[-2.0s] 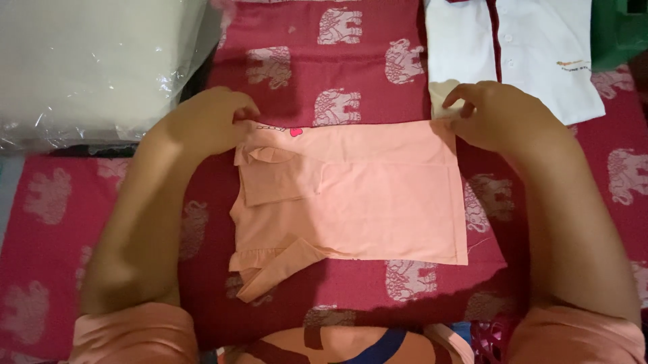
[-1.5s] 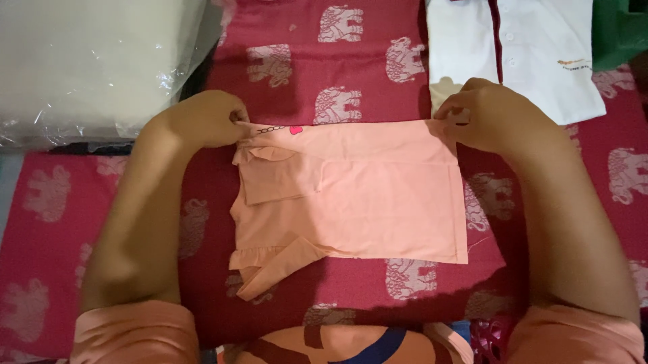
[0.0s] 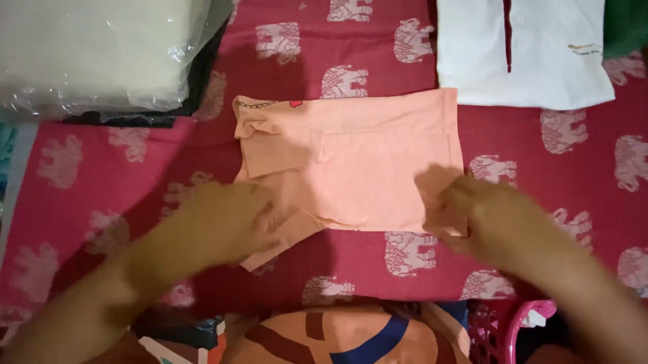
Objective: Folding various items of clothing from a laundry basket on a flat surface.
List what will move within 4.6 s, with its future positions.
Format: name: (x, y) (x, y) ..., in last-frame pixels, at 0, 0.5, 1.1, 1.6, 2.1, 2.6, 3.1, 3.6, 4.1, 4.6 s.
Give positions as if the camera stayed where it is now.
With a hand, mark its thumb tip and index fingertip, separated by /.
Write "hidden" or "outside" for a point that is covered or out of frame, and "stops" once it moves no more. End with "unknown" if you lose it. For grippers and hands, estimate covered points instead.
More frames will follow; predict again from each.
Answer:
peach child's shirt with strawberry print: (349, 167) (353, 163) (357, 141) (351, 141) (353, 140) (351, 137) stops
left hand: (278, 234)/(256, 225) (272, 253)/(270, 241) (276, 145)/(278, 102) (262, 146)/(264, 104) (270, 131)/(268, 119) (267, 133)/(260, 110) (227, 111)/(234, 96) (287, 160)/(295, 142) (299, 165)/(305, 141) (289, 152)/(303, 136)
right hand: (446, 234)/(441, 208) (461, 234)/(457, 218) (465, 179)/(465, 171) (456, 159)/(458, 147) (457, 164)/(451, 158) (457, 158)/(454, 147) (446, 146)/(453, 129) (459, 128)/(469, 128) (437, 128)/(457, 122) (441, 109)/(448, 96)

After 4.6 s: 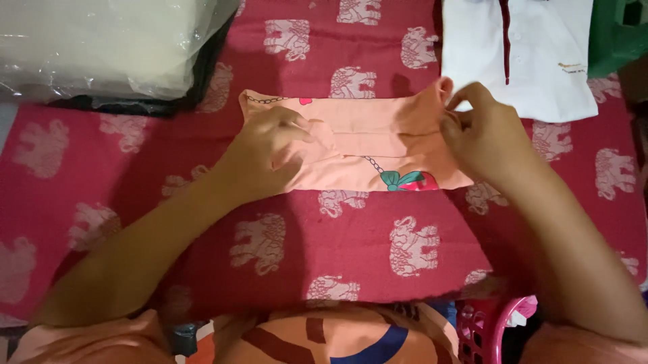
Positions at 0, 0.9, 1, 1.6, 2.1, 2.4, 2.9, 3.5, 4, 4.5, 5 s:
peach child's shirt with strawberry print: (354, 144) (296, 144) (296, 145) (298, 141) (298, 144) (297, 142) (299, 142) (299, 140) (303, 139) (303, 135) (306, 134)
left hand: (294, 157)/(309, 142) (252, 158)/(259, 113) (256, 154)/(251, 119) (251, 112)/(254, 90) (257, 118)/(257, 97) (251, 107)/(248, 93) (296, 173)/(288, 113) (298, 172)/(281, 103) (294, 157)/(279, 106) stops
right hand: (445, 123)/(453, 111) (382, 96)/(379, 81) (372, 110)/(377, 90) (338, 102)/(334, 81) (334, 112)/(328, 85) (334, 112)/(329, 85) (319, 164)/(311, 105) (336, 129)/(355, 109) (340, 108)/(346, 103) (347, 106)/(354, 67) (331, 121)/(334, 105)

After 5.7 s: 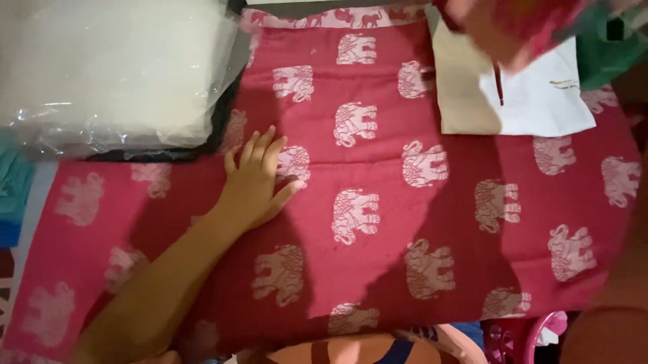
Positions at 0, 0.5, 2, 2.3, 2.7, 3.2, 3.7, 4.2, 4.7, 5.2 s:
peach child's shirt with strawberry print: (516, 25) (515, 57) stops
red elephant-print tablecloth: (339, 207) (339, 207) (339, 207) (339, 207) (339, 207) (390, 179) (392, 178) (393, 177) (401, 172) (401, 172)
left hand: (298, 185)/(281, 140) (298, 183)/(283, 141) (385, 28)/outside (371, 38)/(378, 20) (303, 7)/outside (290, 12)/(295, 4) (284, 14)/(293, 8) (310, 1)/outside outside (382, 52)/(373, 58)
right hand: (541, 25)/(532, 17) (513, 159)/(502, 128) (526, 243)/(550, 213) (525, 242)/(548, 216) (527, 242)/(550, 215) (530, 242)/(551, 216) (531, 242)/(555, 216) (530, 241)/(554, 216) (532, 242)/(555, 215) (532, 235)/(553, 207)

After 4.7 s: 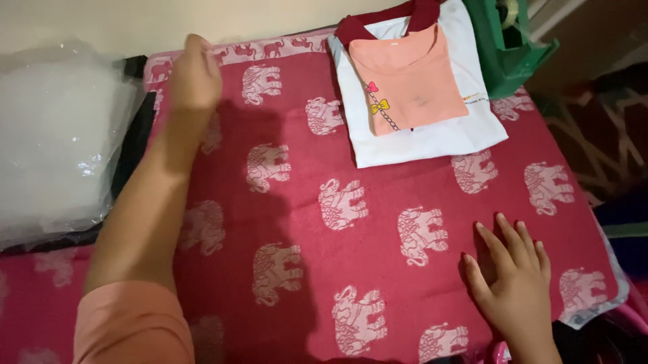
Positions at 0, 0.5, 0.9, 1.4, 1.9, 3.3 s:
pink and white dotted garment: hidden hidden (519, 348) (519, 348) (507, 326) outside
left hand: (207, 52)/(209, 54) (276, 104)/(271, 111) (395, 228)/(403, 217) (487, 326)/(500, 316) (428, 354)/(438, 345) outside
right hand: (464, 260)/(480, 227) (464, 252)/(477, 219) (489, 270)/(496, 239) outside/(594, 348) (496, 346)/(527, 320) outside

